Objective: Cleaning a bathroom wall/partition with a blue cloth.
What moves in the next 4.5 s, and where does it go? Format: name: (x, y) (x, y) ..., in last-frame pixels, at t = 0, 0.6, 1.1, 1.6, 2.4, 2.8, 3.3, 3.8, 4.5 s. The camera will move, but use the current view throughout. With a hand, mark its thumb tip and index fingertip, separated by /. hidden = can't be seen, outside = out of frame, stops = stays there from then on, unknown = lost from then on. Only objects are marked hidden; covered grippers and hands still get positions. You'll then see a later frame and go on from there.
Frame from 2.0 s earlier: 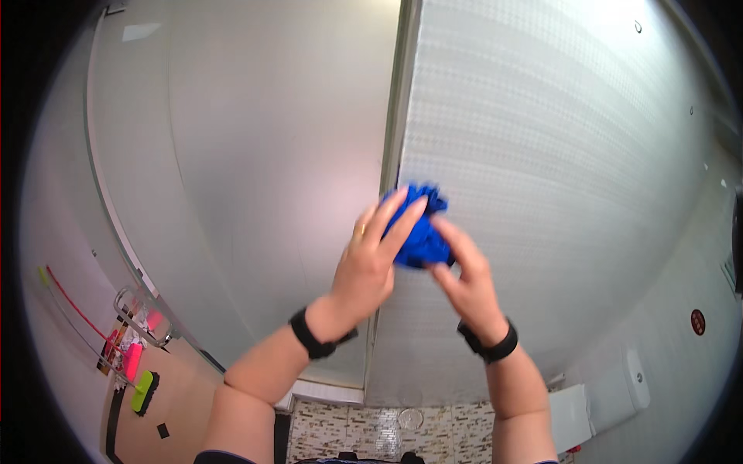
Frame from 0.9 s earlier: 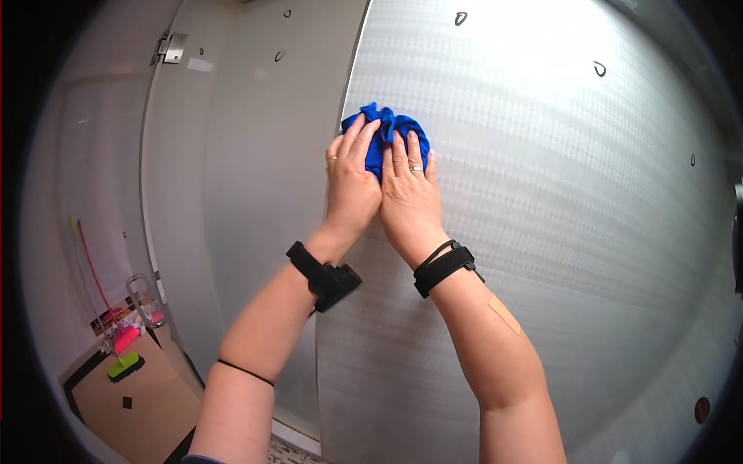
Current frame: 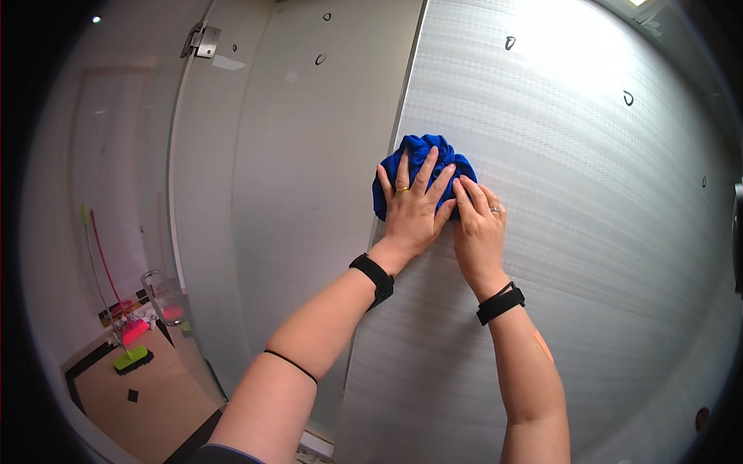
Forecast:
blue cloth: (424, 176) (407, 222) (435, 131) (421, 221) (469, 140) (473, 154) (461, 238) (496, 190) (521, 190)
left hand: (460, 203)/(456, 169) (437, 250)/(442, 214) (466, 155)/(472, 123) (447, 252)/(455, 218) (499, 167)/(512, 135) (496, 179)/(514, 157) (486, 270)/(502, 244) (517, 220)/(533, 192) (539, 220)/(556, 192)
right hand: (465, 209)/(463, 182) (447, 257)/(441, 228) (469, 268)/(494, 232) unknown

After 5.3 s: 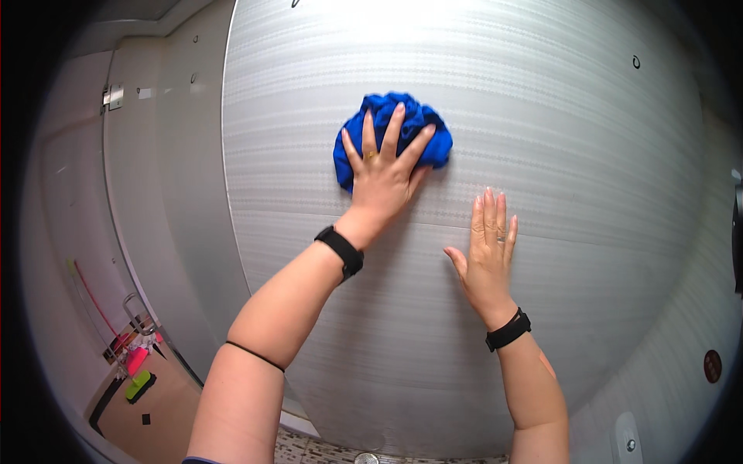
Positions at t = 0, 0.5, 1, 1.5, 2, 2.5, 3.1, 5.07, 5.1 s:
blue cloth: (392, 138) (415, 124) (426, 196) (437, 113) (454, 164) (454, 141) (476, 120) (411, 262) (409, 263)
left hand: (431, 168)/(438, 132) (454, 153)/(463, 118) (462, 226)/(472, 194) (474, 140)/(482, 107) (485, 196)/(496, 167) (486, 170)/(496, 140) (508, 147)/(516, 121) (440, 279)/(450, 256) (436, 282)/(447, 260)
right hand: (450, 251)/(483, 199) (452, 255)/(485, 202) (454, 255)/(484, 201) (462, 253)/(491, 205) (462, 250)/(489, 204) (469, 259)/(497, 218) (497, 231)/(517, 201) (484, 262)/(494, 223) (484, 262)/(494, 223)

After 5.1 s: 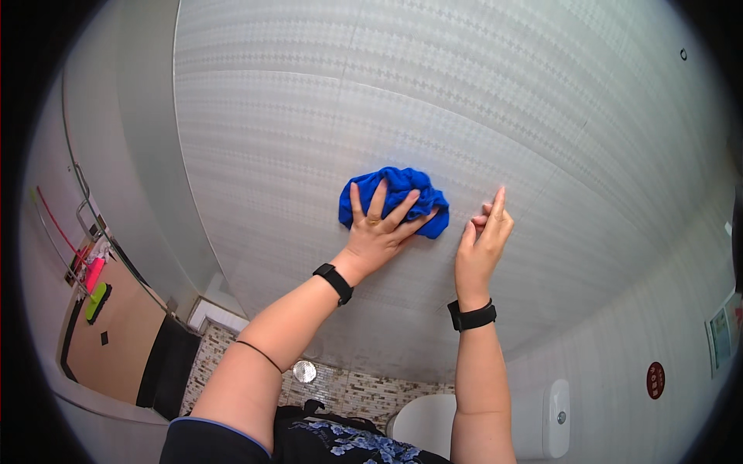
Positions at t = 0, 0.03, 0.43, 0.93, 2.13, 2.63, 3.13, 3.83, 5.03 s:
blue cloth: (394, 202) (391, 202) (401, 116) (380, 149) (317, 155) (303, 165) (290, 141) (263, 102) (227, 132)
left hand: (423, 228)/(444, 210) (417, 230)/(438, 212) (439, 155)/(456, 117) (419, 181)/(429, 151) (358, 184)/(359, 154) (341, 193)/(343, 163) (329, 172)/(327, 138) (304, 136)/(299, 97) (265, 152)/(250, 123)
right hand: (479, 226)/(506, 189) (478, 226)/(506, 189) (480, 227)/(509, 192) (456, 227)/(486, 191) (427, 233)/(458, 196) (360, 232)/(377, 189) (335, 216)/(365, 177) (331, 215)/(369, 178) (336, 211)/(375, 180)

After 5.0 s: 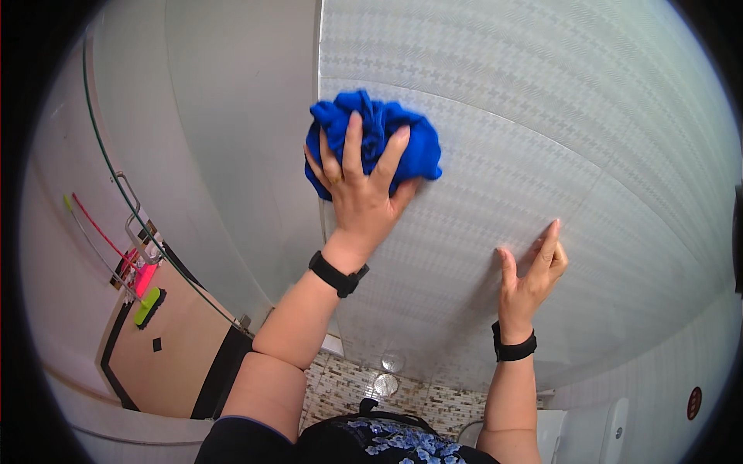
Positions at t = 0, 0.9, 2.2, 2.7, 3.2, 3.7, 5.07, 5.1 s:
blue cloth: (371, 144) (382, 244) (470, 223) (472, 264) (503, 255) (520, 267) (533, 305) (534, 305)
left hand: (423, 173)/(415, 137) (404, 266)/(416, 250) (490, 257)/(517, 241) (489, 290)/(512, 279) (518, 282)/(543, 268) (533, 293)/(558, 280) (539, 324)/(561, 317) (540, 324)/(563, 317)
right hand: (503, 248)/(558, 223) (513, 247)/(564, 219) (519, 276)/(581, 254) (534, 288)/(574, 257) (561, 307)/(599, 290) (556, 308)/(596, 290) (585, 317)/(618, 298) (585, 318)/(618, 298)

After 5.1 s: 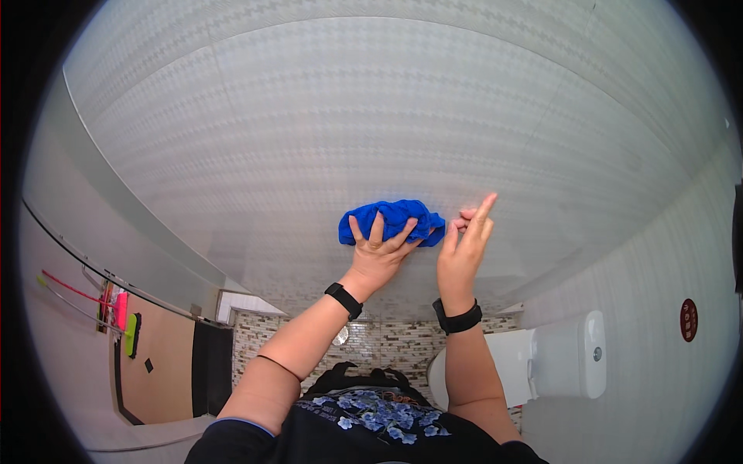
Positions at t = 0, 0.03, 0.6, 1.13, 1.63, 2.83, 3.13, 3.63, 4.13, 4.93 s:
blue cloth: (391, 223) (391, 222) (450, 151) (415, 263) (406, 241) (350, 209) (341, 226) (317, 249) (281, 225) (236, 221)
left hand: (411, 243)/(432, 230) (411, 242)/(433, 229) (480, 179)/(506, 159) (425, 279)/(445, 268) (420, 261)/(442, 249) (388, 221)/(385, 198) (379, 232)/(358, 217) (350, 245)/(311, 239) (316, 215)/(276, 211) (260, 208)/(227, 206)
right hand: (458, 226)/(499, 194) (459, 227)/(499, 194) (507, 245)/(535, 216) (458, 275)/(462, 259) (450, 262)/(461, 237) (419, 234)/(413, 208) (408, 237)/(399, 214) (400, 244)/(389, 224) (366, 241)/(350, 216) (351, 247)/(335, 219)

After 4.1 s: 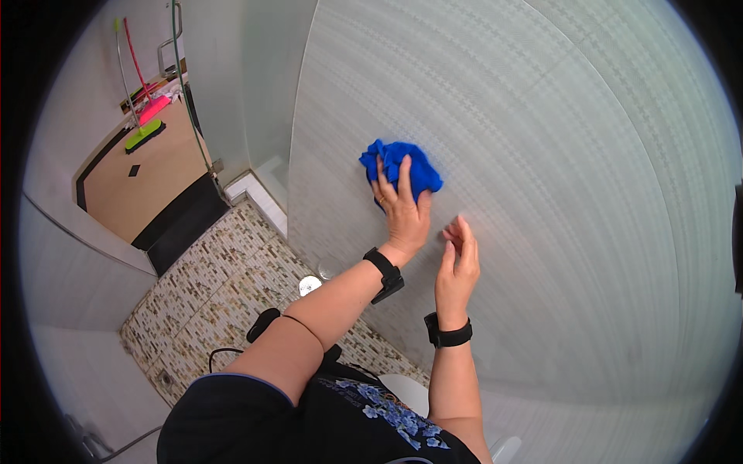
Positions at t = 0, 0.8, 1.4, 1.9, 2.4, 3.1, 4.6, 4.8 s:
blue cloth: (399, 171) (373, 131) (335, 166) (332, 139) (329, 97) (295, 185) (350, 186) (353, 192)
left hand: (432, 190)/(408, 157) (404, 143)/(376, 113) (352, 167)/(332, 157) (354, 145)/(332, 129) (353, 104)/(332, 85) (306, 180)/(293, 178) (349, 178)/(337, 177) (367, 193)/(345, 182)
right hand: (456, 244)/(465, 217) (442, 238)/(453, 209) (405, 211)/(407, 178) (392, 194)/(390, 161) (383, 191)/(382, 161) (367, 216)/(366, 187) (388, 252)/(392, 235) (388, 255)/(392, 240)

